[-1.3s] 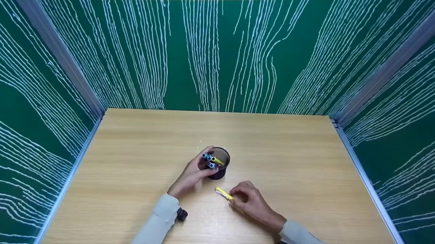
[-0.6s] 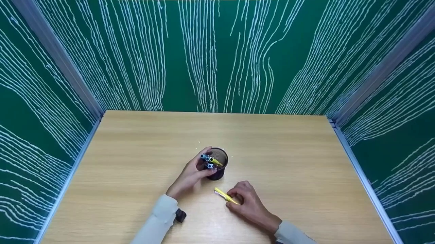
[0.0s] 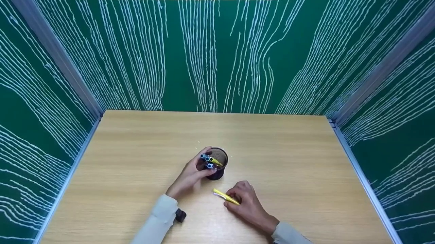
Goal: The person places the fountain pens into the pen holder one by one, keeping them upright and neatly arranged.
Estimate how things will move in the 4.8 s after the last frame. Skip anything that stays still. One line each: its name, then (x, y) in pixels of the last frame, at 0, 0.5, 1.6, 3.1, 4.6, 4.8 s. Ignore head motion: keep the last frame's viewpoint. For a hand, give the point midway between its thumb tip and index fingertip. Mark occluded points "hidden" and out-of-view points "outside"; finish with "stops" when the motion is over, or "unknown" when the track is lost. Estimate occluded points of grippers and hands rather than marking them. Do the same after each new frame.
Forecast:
yellow fountain pen: (226, 197) (226, 197) (241, 181) (242, 165) (225, 150) (223, 150)
right hand: (234, 199) (235, 198) (248, 182) (249, 163) (232, 147) (230, 148)

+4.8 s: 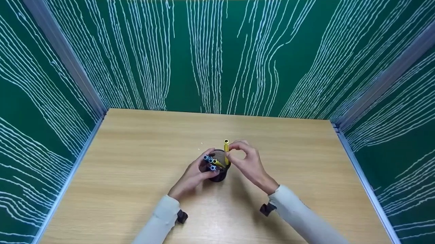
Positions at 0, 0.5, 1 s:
yellow fountain pen: (227, 152) (225, 158) (221, 164)
right hand: (234, 151) (231, 159) (235, 160)

